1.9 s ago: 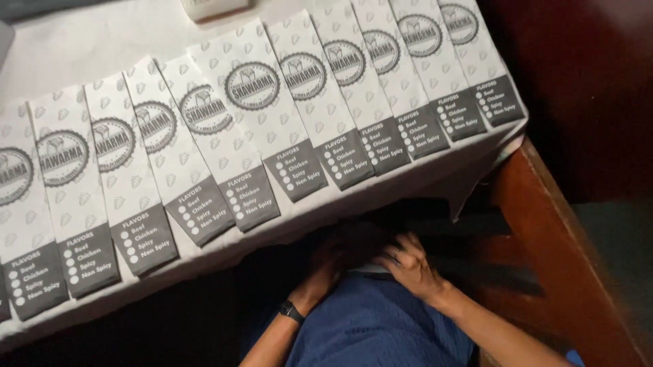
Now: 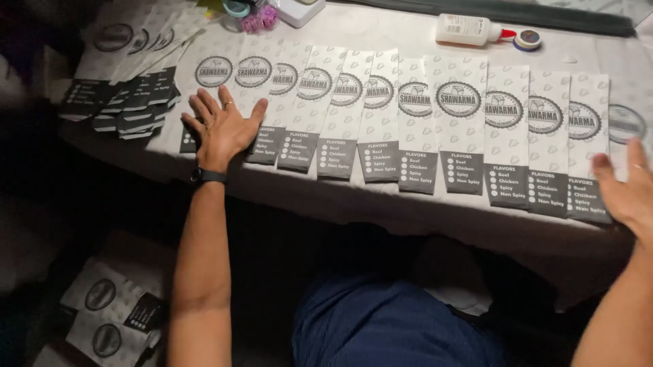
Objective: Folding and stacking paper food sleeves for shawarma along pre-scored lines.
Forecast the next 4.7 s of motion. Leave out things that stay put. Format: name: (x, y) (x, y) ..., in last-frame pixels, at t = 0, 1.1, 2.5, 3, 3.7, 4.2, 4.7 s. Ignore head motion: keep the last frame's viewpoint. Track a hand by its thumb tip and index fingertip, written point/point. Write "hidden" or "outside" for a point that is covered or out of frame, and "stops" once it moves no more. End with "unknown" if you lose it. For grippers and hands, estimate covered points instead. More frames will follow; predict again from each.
stack of black-and-white shawarma paper sleeves: (398, 120) (406, 117) (400, 83) (405, 86) (420, 92) (424, 118) (430, 125)
left hand: (265, 102)/(218, 86) (366, 109)/(311, 87) (399, 73)/(434, 75) (399, 79)/(427, 72) (404, 96)/(408, 94) (396, 127)/(371, 73) (412, 132)/(385, 84)

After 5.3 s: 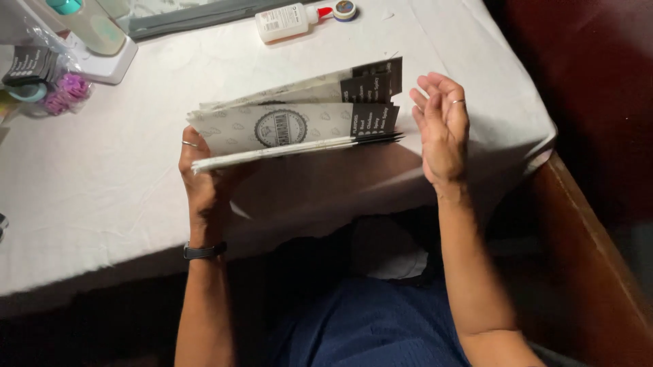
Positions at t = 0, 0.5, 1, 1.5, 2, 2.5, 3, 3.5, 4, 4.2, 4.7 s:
stack of black-and-white shawarma paper sleeves: (298, 120) (307, 137) (301, 140) (306, 141) (302, 139) (304, 140) stops
left hand: (236, 138)/(215, 121) (235, 139)/(216, 113) (236, 162)/(218, 125) (234, 158)/(210, 128) (232, 156)/(210, 124) (234, 159)/(215, 126) (232, 162)/(217, 126) (231, 164)/(219, 127) (229, 166)/(220, 128) (228, 168)/(221, 129) (227, 165)/(229, 139)
right hand: (439, 93)/(431, 76) (412, 101)/(421, 88) (425, 109)/(428, 100) (435, 98)/(438, 92) (442, 112)/(450, 107) (434, 118)/(445, 109) (414, 117)/(414, 108) (414, 116)/(414, 109) (413, 99)/(409, 94) (414, 101)/(409, 95) (410, 104)/(408, 102)

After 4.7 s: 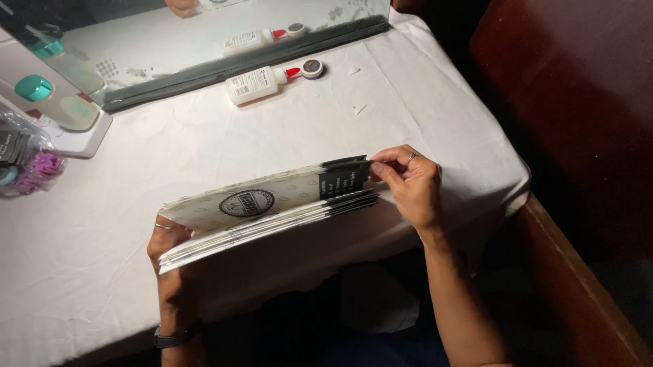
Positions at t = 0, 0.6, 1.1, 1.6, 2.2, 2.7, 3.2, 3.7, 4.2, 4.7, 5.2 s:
stack of black-and-white shawarma paper sleeves: (268, 209) (268, 220) (270, 220) (268, 211) (270, 228) (271, 219) (268, 211) (265, 214) (265, 213) (265, 218) (265, 223)
left hand: (196, 234)/(196, 207) (205, 230)/(196, 194) (212, 236)/(199, 195) (218, 227)/(200, 202) (205, 254)/(208, 221) (192, 264)/(206, 224) (193, 246)/(203, 213) (194, 241)/(206, 216) (198, 249)/(209, 219) (197, 269)/(207, 225) (183, 252)/(204, 215)
right hand: (372, 163)/(371, 161) (376, 167)/(369, 165) (379, 192)/(377, 190) (383, 193)/(369, 159) (362, 211)/(366, 145) (373, 178)/(371, 174) (370, 175)/(368, 174) (373, 174)/(372, 162) (367, 171)/(369, 163) (360, 200)/(361, 144) (367, 198)/(355, 180)

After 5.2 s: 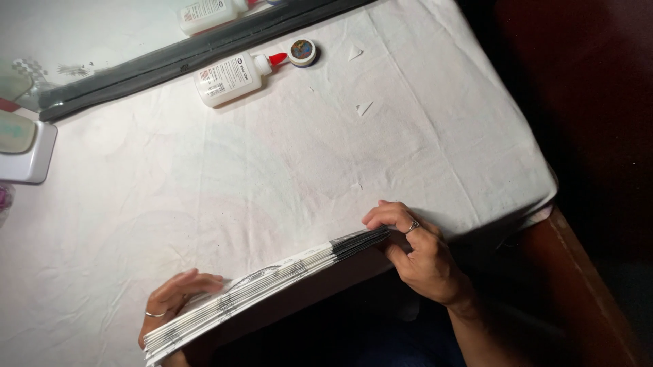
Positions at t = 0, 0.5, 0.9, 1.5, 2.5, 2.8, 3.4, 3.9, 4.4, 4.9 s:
left hand: (176, 346)/(193, 275) (140, 336)/(195, 279) (200, 307)/(187, 281) (190, 310)/(193, 283) (146, 348)/(197, 280) (154, 338)/(198, 283) (184, 324)/(198, 282) (183, 323)/(195, 280) (182, 323)/(196, 281) (175, 322)/(196, 280)
right hand: (381, 237)/(368, 224) (390, 238)/(396, 235) (392, 236)/(396, 230) (392, 228)/(396, 225) (393, 244)/(394, 237) (397, 235)/(398, 232) (400, 238)/(401, 236) (401, 243)/(407, 234) (395, 251)/(402, 229) (403, 237)/(401, 235)

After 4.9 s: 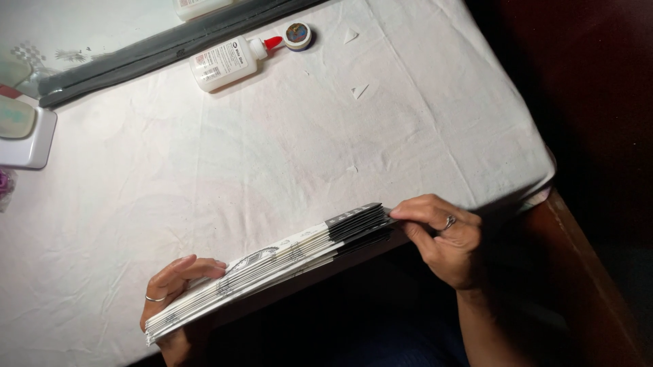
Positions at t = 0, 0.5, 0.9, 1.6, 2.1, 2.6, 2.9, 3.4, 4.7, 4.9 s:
left hand: (170, 297)/(191, 260) (170, 300)/(191, 259) (174, 299)/(192, 259) (174, 305)/(193, 261) (172, 304)/(187, 260) (169, 311)/(190, 259) (171, 301)/(186, 257) (170, 293)/(187, 257) stops
right hand: (395, 216)/(393, 213) (396, 224)/(392, 223) (394, 227)/(392, 226) (390, 219)/(390, 216) (393, 223)/(394, 216) (393, 222)/(393, 217) (388, 222)/(389, 215) (402, 216)/(397, 211) (396, 210)/(391, 206) (397, 216)/(395, 210)

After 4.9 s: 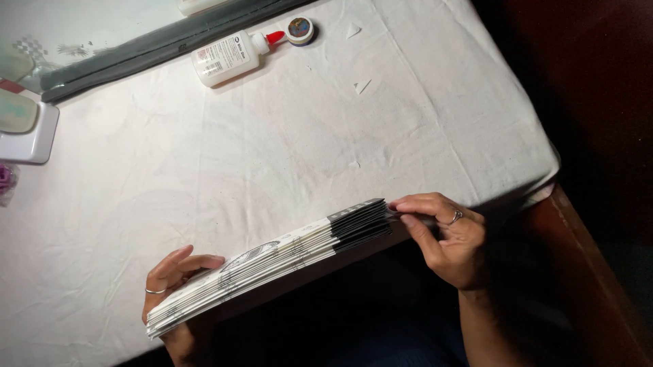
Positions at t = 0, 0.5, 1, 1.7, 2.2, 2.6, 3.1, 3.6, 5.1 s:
stack of black-and-white shawarma paper sleeves: (267, 265) (268, 267) (275, 270) (273, 270) outside outside outside outside outside
left hand: (172, 290)/(188, 251) (176, 291)/(189, 251) (195, 288)/(199, 256) (146, 323)/(202, 270) outside outside outside outside outside
right hand: (399, 213)/(396, 207) (388, 214)/(390, 210) (380, 228)/(372, 204) (381, 231)/(378, 232) outside outside outside outside outside

